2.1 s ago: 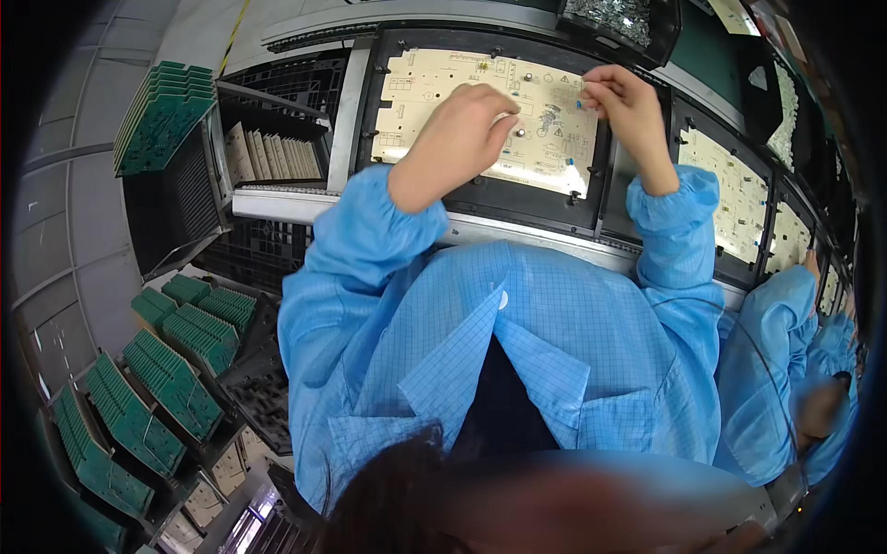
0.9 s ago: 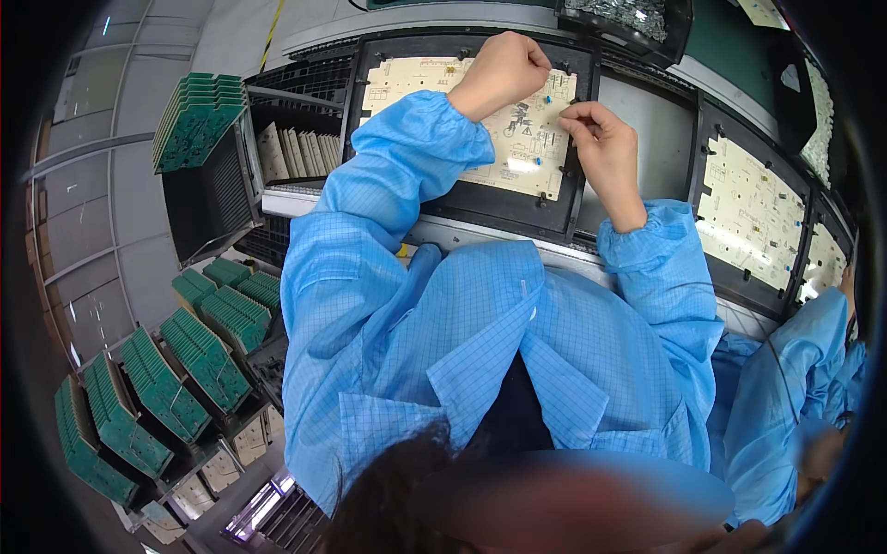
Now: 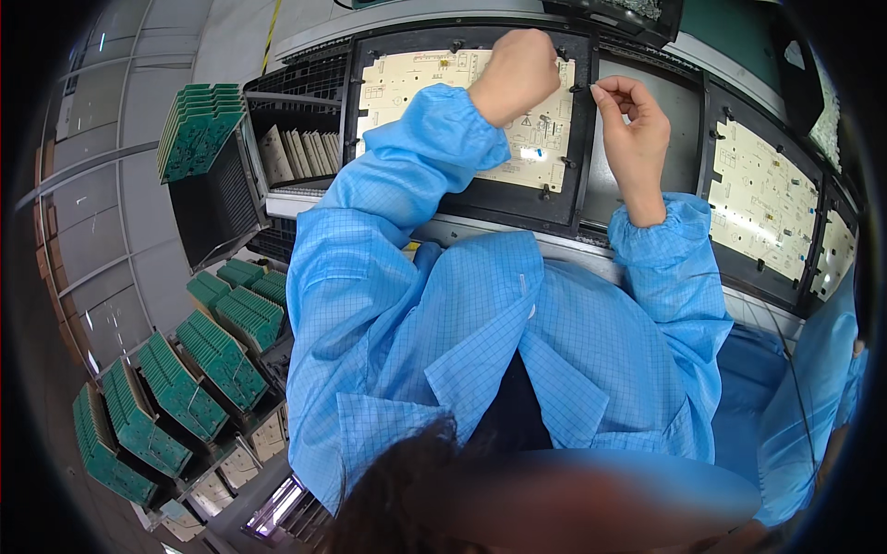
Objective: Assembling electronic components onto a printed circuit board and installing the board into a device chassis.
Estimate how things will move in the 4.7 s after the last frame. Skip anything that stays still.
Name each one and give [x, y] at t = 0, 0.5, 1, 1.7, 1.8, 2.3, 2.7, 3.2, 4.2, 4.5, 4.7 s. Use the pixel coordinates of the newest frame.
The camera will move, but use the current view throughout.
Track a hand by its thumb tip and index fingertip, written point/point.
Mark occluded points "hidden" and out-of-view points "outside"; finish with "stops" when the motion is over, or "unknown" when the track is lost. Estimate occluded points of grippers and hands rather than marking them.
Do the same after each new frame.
left hand: [553, 61]/[549, 55] [528, 98]/[526, 92] [511, 73]/[512, 67] [539, 61]/[540, 51] [543, 60]/[542, 51] [544, 63]/[543, 55] [545, 65]/[543, 57] [550, 67]/[551, 56] [543, 5]/outside [527, 45]/[532, 28] [521, 95]/[528, 86]
right hand: [595, 89]/[598, 83] [577, 66]/[580, 51] [576, 60]/[583, 38] [555, 114]/[560, 110] [567, 104]/[570, 100] [589, 92]/[588, 85] [595, 88]/[590, 84] [595, 85]/[594, 78] [586, 65]/[590, 52] [569, 78]/[572, 69] [545, 113]/[548, 108]

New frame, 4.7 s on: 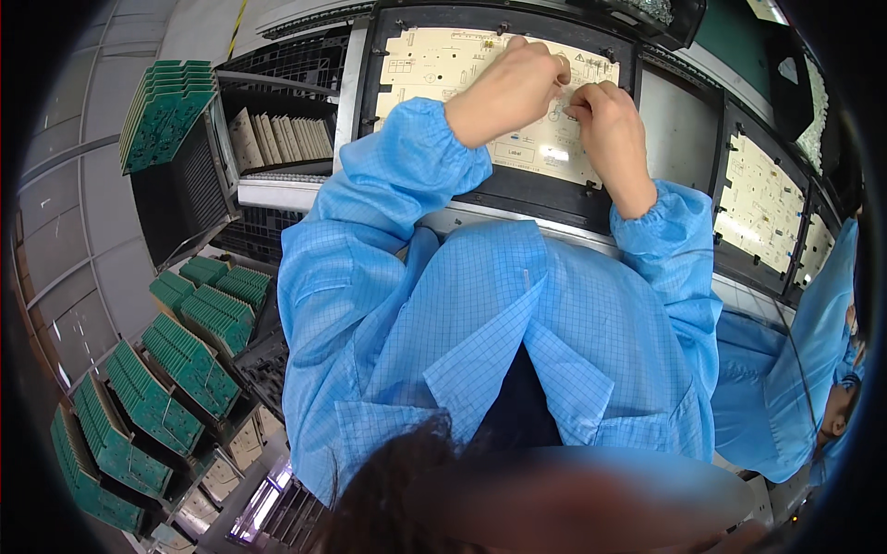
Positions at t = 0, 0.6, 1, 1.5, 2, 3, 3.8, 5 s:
left hand: [557, 86]/[564, 77] [540, 105]/[557, 89] [540, 104]/[554, 90] [546, 89]/[551, 82] [564, 108]/[567, 105] [590, 125]/[591, 125] [594, 132]/[595, 126] [574, 121]/[576, 121]
right hand: [578, 107]/[581, 102] [606, 123]/[608, 120] [607, 123]/[608, 118] [579, 109]/[573, 101] [626, 122]/[627, 118] [619, 129]/[620, 115] [660, 134]/[656, 116] [637, 131]/[633, 118]

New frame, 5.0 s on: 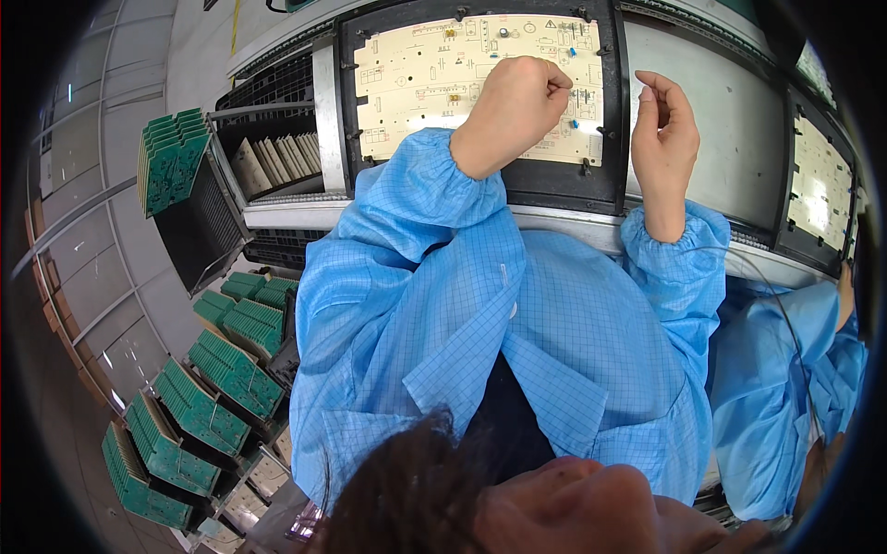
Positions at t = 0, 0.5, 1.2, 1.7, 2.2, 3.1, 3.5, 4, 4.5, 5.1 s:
black carrier tray with cream circuit board: [477, 84] [481, 95] [654, 117] [762, 245] stops
black carrier tray with cutouts: hidden hidden hidden [331, 364] [338, 341] [327, 365] [285, 392] [347, 210] [372, 197] [374, 185]
left hand: [562, 93]/[566, 92] [535, 88]/[545, 62] [369, 169]/[378, 140] [340, 405]/[343, 425] [359, 395]/[369, 398] [340, 427]/[347, 409] [247, 438]/[249, 403] [202, 228]/[255, 220] [218, 219]/[258, 206] [240, 206]/[271, 205]
right hand: [648, 93]/[640, 77] [636, 113]/[644, 86] [512, 176]/[522, 165] [516, 109]/[517, 92] [351, 252]/[344, 247] [301, 370]/[301, 359] [331, 499]/[301, 451] [452, 188]/[446, 176] [505, 170]/[499, 153] [499, 165]/[495, 137]

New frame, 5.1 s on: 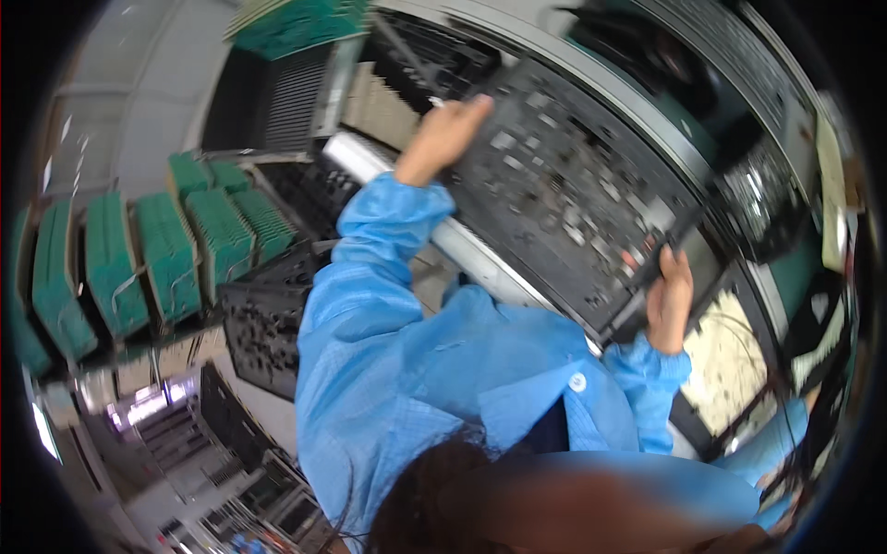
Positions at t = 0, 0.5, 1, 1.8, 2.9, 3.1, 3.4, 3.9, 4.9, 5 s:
cream circuit board with green underside: hidden [305, 20] [289, 45] [593, 186] [578, 194] [584, 197] [567, 191] [571, 194] [587, 194] [585, 194]
left hand: [488, 103]/[481, 123] outside [282, 38]/[282, 47] [521, 76]/[529, 61] [544, 204]/[566, 168] [548, 192]/[571, 164] [502, 105]/[520, 86] [527, 104]/[539, 90] [549, 212]/[560, 163] [551, 203]/[558, 158]
right hand: [670, 250]/[665, 235] [715, 306]/[739, 288] [706, 319]/[722, 296] [664, 240]/[714, 209] [639, 296]/[639, 273] [650, 300]/[652, 278] [663, 247]/[670, 216] [655, 205]/[658, 173] [624, 276]/[626, 242] [624, 273]/[624, 240]

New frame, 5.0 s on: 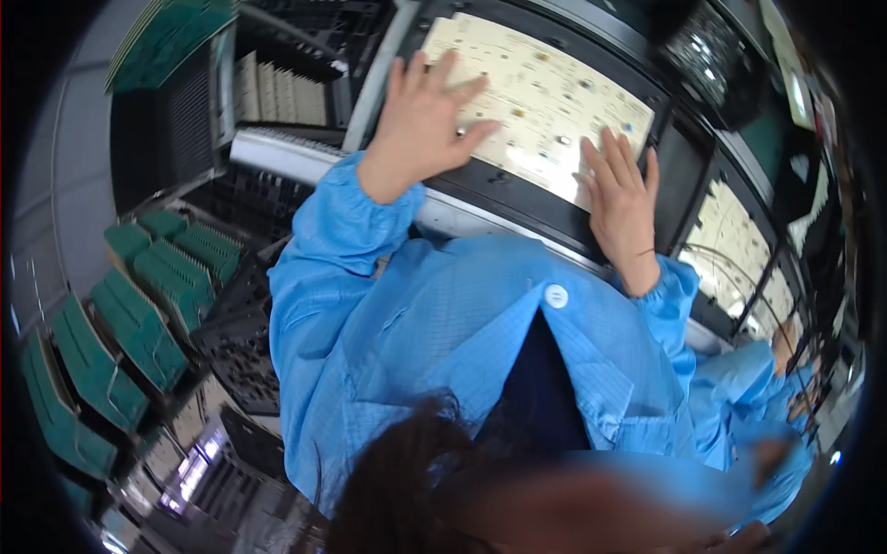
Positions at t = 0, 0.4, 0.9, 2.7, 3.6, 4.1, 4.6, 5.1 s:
left hand: [494, 129]/[486, 79] [529, 153]/[536, 82] [525, 156]/[531, 97] [398, 155]/[402, 140] [413, 119]/[416, 104] [432, 93]/[436, 73] [450, 35]/[451, 30] [472, 22]/[479, 17]
right hand: [599, 181]/[588, 146] [675, 152]/[679, 135] [648, 114]/[652, 114] [611, 215]/[618, 201] [510, 183]/[500, 156] stops

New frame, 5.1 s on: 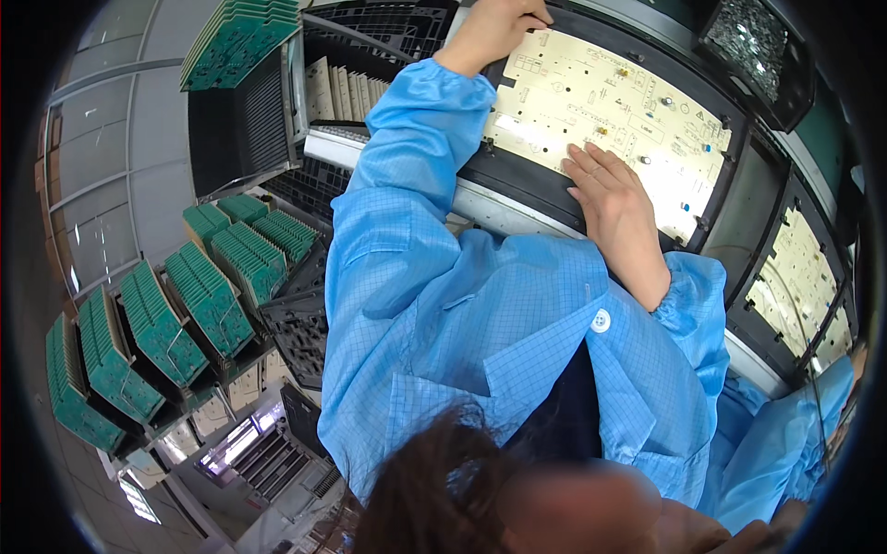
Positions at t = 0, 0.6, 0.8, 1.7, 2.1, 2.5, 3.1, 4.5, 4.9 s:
left hand: [538, 23]/[544, 18] [554, 58]/[563, 31] [551, 59]/[562, 30] [525, 43]/[530, 21] [538, 69]/[534, 40] [535, 66]/[537, 38] [552, 71]/[558, 45] [491, 21]/[496, 4] [484, 22]/[488, 6]
right hand: [582, 189]/[575, 163] [640, 58]/[634, 47] [653, 65]/[640, 54] [738, 52]/[739, 38] [720, 43]/[725, 36] [723, 49]/[724, 42] [714, 38]/[717, 32] [729, 58]/[732, 56] [717, 33]/[724, 36]

